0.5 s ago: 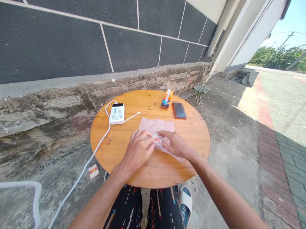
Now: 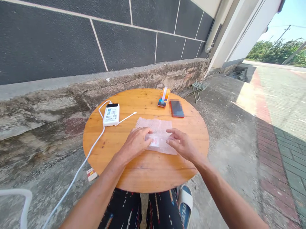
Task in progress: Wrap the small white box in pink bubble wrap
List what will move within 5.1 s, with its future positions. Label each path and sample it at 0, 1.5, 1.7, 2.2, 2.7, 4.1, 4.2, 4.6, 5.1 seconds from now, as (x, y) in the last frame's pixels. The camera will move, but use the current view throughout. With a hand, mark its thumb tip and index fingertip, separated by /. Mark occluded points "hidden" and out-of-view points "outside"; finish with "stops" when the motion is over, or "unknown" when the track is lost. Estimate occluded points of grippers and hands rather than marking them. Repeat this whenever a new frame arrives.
pink bubble wrap: (156, 134) (148, 136) (149, 137) (152, 136) (153, 135) (159, 132) (159, 131) (158, 131) (161, 137)
left hand: (151, 138)/(153, 135) (127, 150)/(127, 150) (132, 148)/(128, 154) (139, 143)/(134, 146) (141, 139)/(130, 136) (150, 145)/(154, 141) (151, 145)/(155, 142) (151, 146)/(156, 144) (151, 146)/(152, 151)
right hand: (167, 141)/(166, 132) (154, 149)/(149, 146) (154, 149)/(149, 146) (155, 149)/(151, 147) (155, 148)/(152, 147) (155, 148)/(152, 141) (155, 148)/(152, 139) (155, 148)/(151, 138) (179, 149)/(180, 145)

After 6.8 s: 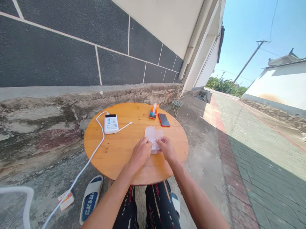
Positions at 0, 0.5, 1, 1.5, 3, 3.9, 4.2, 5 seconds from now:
left hand: (150, 146)/(151, 150) (150, 147)/(153, 149) (149, 148)/(151, 148) (152, 143)/(151, 145) (149, 149)/(151, 143) (150, 149)/(155, 144) stops
right hand: (157, 140)/(158, 142) (154, 141)/(154, 137) (157, 145)/(154, 135) (154, 149)/(151, 135) (158, 137)/(151, 136) (153, 139)/(147, 140) (157, 138)/(153, 138) (155, 154)/(152, 142)

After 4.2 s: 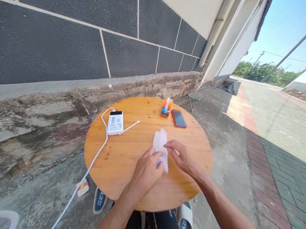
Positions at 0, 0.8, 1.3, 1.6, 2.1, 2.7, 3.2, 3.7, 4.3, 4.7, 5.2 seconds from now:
small white box: (161, 160) (161, 163) (164, 177) (162, 178) (162, 179) (162, 181) (163, 180) (162, 178) (162, 173) (161, 163) (162, 163)
pink bubble wrap: (161, 148) (161, 149) (162, 161) (162, 164) (161, 164) (161, 165) (160, 163) (160, 163) (161, 162) (161, 159) (161, 159)
left hand: (158, 162)/(164, 157) (158, 162)/(164, 159) (161, 171)/(163, 174) (162, 164)/(159, 174) (164, 182)/(166, 173) (164, 188)/(168, 180) (160, 187)/(168, 184) (161, 171)/(166, 175) (162, 162)/(158, 171) (158, 162)/(156, 152) (156, 158)/(156, 151)
right hand: (168, 148)/(162, 147) (164, 170)/(162, 153) (167, 182)/(162, 163) (165, 179)/(161, 165) (166, 186)/(163, 165) (164, 188)/(160, 172) (165, 190)/(161, 172) (164, 178)/(160, 171) (162, 182)/(161, 161) (161, 169)/(160, 161) (161, 165)/(160, 156)

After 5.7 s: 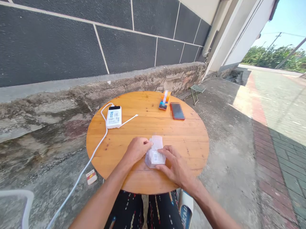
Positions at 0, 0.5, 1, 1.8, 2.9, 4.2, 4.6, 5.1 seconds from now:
small white box: (157, 157) (157, 156) (157, 151) (154, 156) (155, 156) (154, 155) (152, 157) (154, 156)
pink bubble wrap: (155, 153) (156, 153) (155, 149) (154, 156) (154, 156) (153, 157) (151, 158) (154, 157)
left hand: (151, 144)/(147, 151) (150, 146)/(147, 150) (145, 143)/(144, 147) (151, 161)/(153, 151) (151, 161)/(153, 152) (151, 160)/(153, 152) (151, 161)/(153, 152) (152, 162)/(151, 149)
right hand: (158, 165)/(157, 152) (158, 164)/(157, 151) (155, 150)/(156, 150) (160, 144)/(162, 153) (157, 146)/(157, 143) (157, 145)/(153, 142) (161, 157)/(149, 153) (171, 168)/(167, 158)

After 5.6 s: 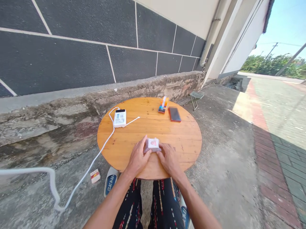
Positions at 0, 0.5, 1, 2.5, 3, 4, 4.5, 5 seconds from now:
left hand: (149, 150)/(147, 136) (144, 149)/(144, 137) (145, 152)/(148, 141) (132, 177)/(137, 163) (107, 225)/(110, 209) outside (125, 215)/(130, 210) (127, 219)/(133, 214)
right hand: (159, 152)/(157, 146) (164, 161)/(160, 152) stops

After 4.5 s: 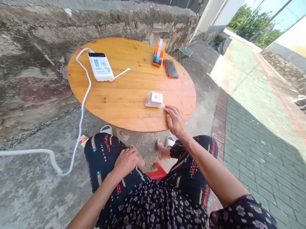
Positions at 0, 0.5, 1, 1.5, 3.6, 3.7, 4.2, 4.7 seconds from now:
right hand: (169, 115)/(164, 109) (169, 115)/(164, 110) (169, 115)/(164, 109) (168, 115)/(164, 109) (170, 115)/(166, 109) (170, 115)/(166, 109) (171, 114)/(165, 108) (168, 99)/(165, 90)

